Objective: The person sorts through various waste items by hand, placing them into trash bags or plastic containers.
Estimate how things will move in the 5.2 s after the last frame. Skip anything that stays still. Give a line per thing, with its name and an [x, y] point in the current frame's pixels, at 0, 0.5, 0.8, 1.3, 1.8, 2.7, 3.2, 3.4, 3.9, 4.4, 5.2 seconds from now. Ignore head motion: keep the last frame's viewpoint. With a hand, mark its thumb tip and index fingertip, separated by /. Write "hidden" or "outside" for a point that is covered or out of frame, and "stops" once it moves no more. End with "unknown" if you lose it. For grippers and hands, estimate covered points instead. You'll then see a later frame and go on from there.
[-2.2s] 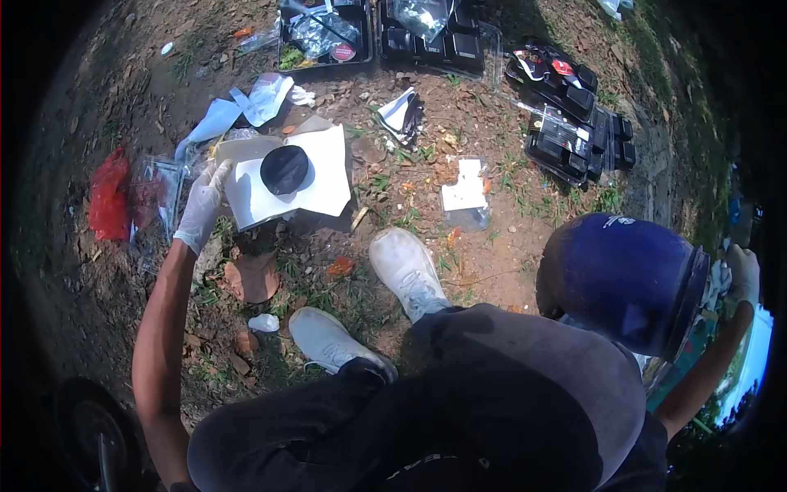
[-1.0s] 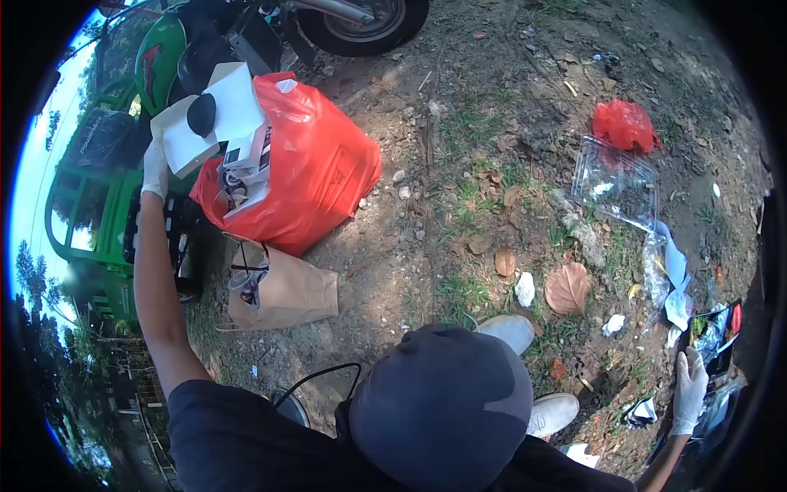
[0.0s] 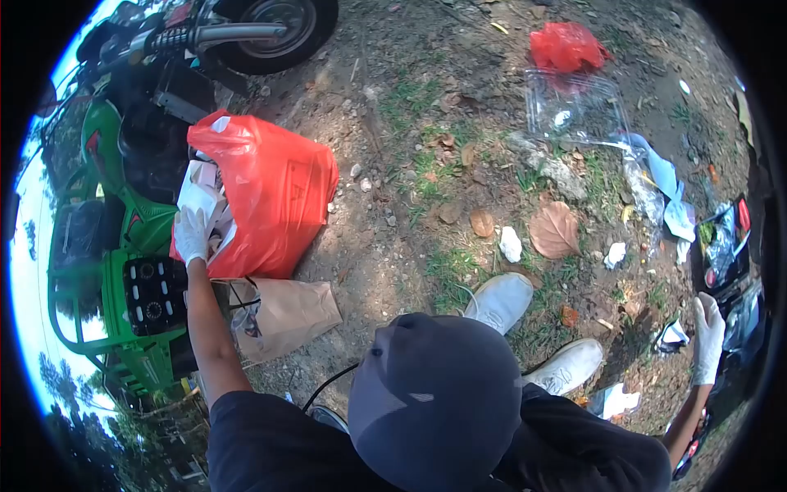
clear plastic tray lid: [575, 108] [575, 108] [575, 108] [575, 108] [575, 108] [589, 94] [606, 110] [615, 116] [579, 96] [642, 43] hidden
small red plastic bag: [567, 48] [567, 48] [567, 48] [567, 48] [567, 48] [567, 48] [567, 48] [567, 48] [571, 44] [625, 3] hidden
bunch of clear wrappers and pale paper: [658, 191] [658, 191] [658, 191] [658, 191] [658, 191] [664, 194] [667, 252] [657, 288] [641, 299] [737, 221] hidden
thin black straw: hidden hidden hidden hidden hidden [646, 139] [672, 196] [664, 234] [658, 241] [653, 253] [653, 253]
left hand: [200, 213]/[184, 206] [469, 126]/[476, 99] [636, 222]/[636, 204] [607, 268]/[624, 313] [641, 164]/[639, 167] [575, 110]/[594, 100] [617, 111]/[621, 114] [628, 102]/[617, 97] [583, 70]/[572, 62] unknown
right hand: [698, 302]/[698, 295] [679, 302]/[687, 293] [657, 326]/[677, 309] [649, 321]/[660, 308] [664, 317]/[672, 306] [636, 191]/[657, 158] [675, 239]/[677, 235] [669, 274]/[670, 277] [643, 301]/[658, 290] unknown

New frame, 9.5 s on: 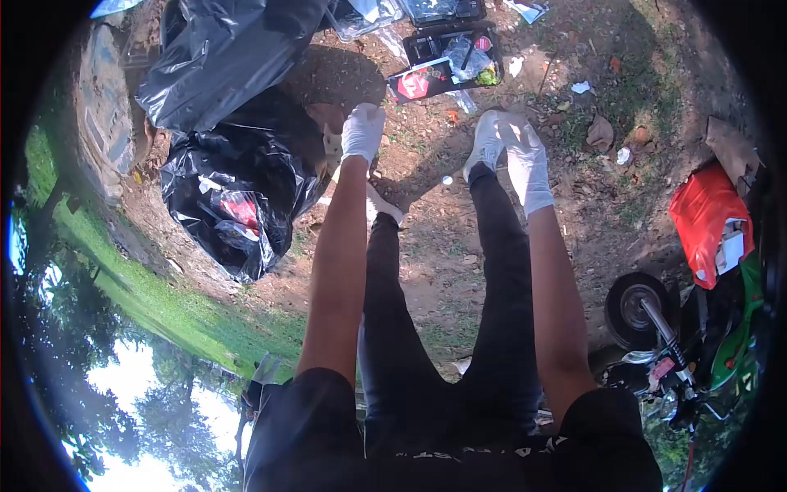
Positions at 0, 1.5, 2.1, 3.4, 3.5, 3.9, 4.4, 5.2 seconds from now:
black and red bento sleeve: [418, 82] [450, 87] [498, 105] [523, 108] [519, 106] [490, 106] [492, 120] [497, 115]
crumpled clear plastic wrap: [465, 57] [465, 57] [465, 57] [462, 64] [460, 65] [477, 75] [495, 91] [521, 95]
red-lidded sauce cup with black spoon: [482, 43] [482, 43] [482, 43] [482, 43] [482, 43] [482, 43] [482, 43] [466, 36]
left hand: [380, 111]/[372, 109] [449, 76]/[445, 71] [484, 90]/[484, 86] [466, 61]/[453, 56] [466, 60]/[456, 54] [474, 77]/[476, 70] [492, 88]/[488, 88] [469, 45]/[458, 39]
right hand: [496, 129]/[497, 119] [477, 107]/[470, 107] [492, 111]/[519, 105] [525, 114]/[523, 110] [523, 112]/[519, 109] [491, 109]/[492, 106] [483, 111]/[488, 106] [513, 107]/[516, 109]

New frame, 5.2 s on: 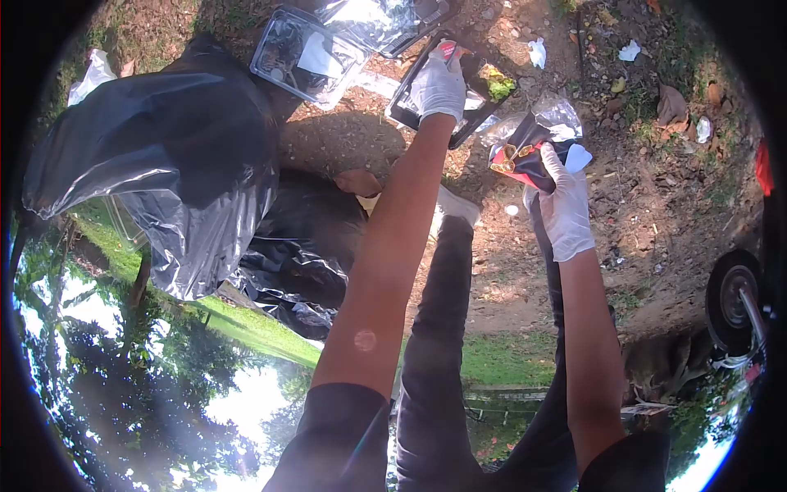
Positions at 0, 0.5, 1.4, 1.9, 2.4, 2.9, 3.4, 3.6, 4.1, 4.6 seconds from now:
large open black trash bag: [295, 250] [295, 250] [295, 250] [295, 250] [295, 250] [295, 250] [310, 248] [317, 251] [313, 271] [309, 256]
black and red bento sleeve: [531, 153] [562, 149] [490, 97] [470, 88] [533, 105] [452, 161] hidden hidden hidden [314, 306]
crumpled clear plastic wrap: [553, 119] [589, 116] [472, 72] [449, 74] [499, 100] [375, 187] hidden hidden hidden hidden
black compartment food tray: [449, 92] [449, 92] [448, 91] [441, 103] [490, 122] [370, 207] [243, 356] [272, 326] [278, 313] [282, 303]
red-lidded sauce cup with black spoon: [448, 49] [464, 56] [399, 131] [400, 114] [387, 125] stops
white tissue with clear wrapper: hidden hidden hidden hidden hidden [511, 142] [452, 136] stops
left hand: [457, 60]/[442, 57] [471, 67]/[448, 52] [417, 122]/[395, 131] [409, 108]/[397, 114] [406, 136]/[366, 138] [306, 324]/[278, 325] [316, 333]/[315, 341] [311, 341]/[316, 341] [302, 361]/[304, 359] [338, 276]/[324, 267]
right hand: [545, 147]/[552, 144] [578, 147]/[582, 141] [491, 83]/[491, 71] [468, 76]/[479, 54] [515, 88]/[519, 75] [388, 180]/[388, 140] [251, 356]/[238, 355] [281, 347]/[277, 346] [306, 329]/[298, 321] [326, 228]/[335, 205]

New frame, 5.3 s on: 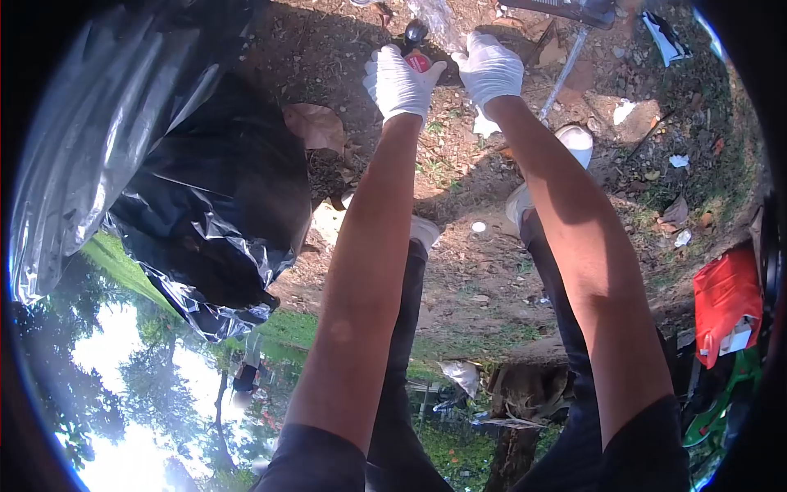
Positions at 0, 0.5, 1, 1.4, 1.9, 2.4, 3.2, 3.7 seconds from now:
red-lidded sauce cup with black spoon: [418, 61] [421, 94] [395, 237] [346, 290] [408, 260] [398, 256] stops
clear cutlery wrapper: [438, 22] [483, 37] [131, 308] hidden hidden hidden hidden hidden
white tissue with clear wrapper: [487, 123] [487, 123] [487, 123] [487, 123] [481, 129] [494, 126] [485, 111] [546, 70]
left hand: [445, 68]/[397, 52] [439, 94]/[419, 97] [412, 237]/[383, 228] [360, 275]/[366, 289] [433, 252]/[431, 251] [416, 248]/[416, 254] [424, 257]/[416, 270] [422, 254]/[419, 257]
right hand: [457, 52]/[475, 43] [513, 91]/[519, 86] [168, 343]/[159, 321] [470, 178]/[495, 146] [487, 103]/[487, 96] [502, 163]/[528, 147] [486, 117]/[493, 102] [515, 65]/[552, 78]

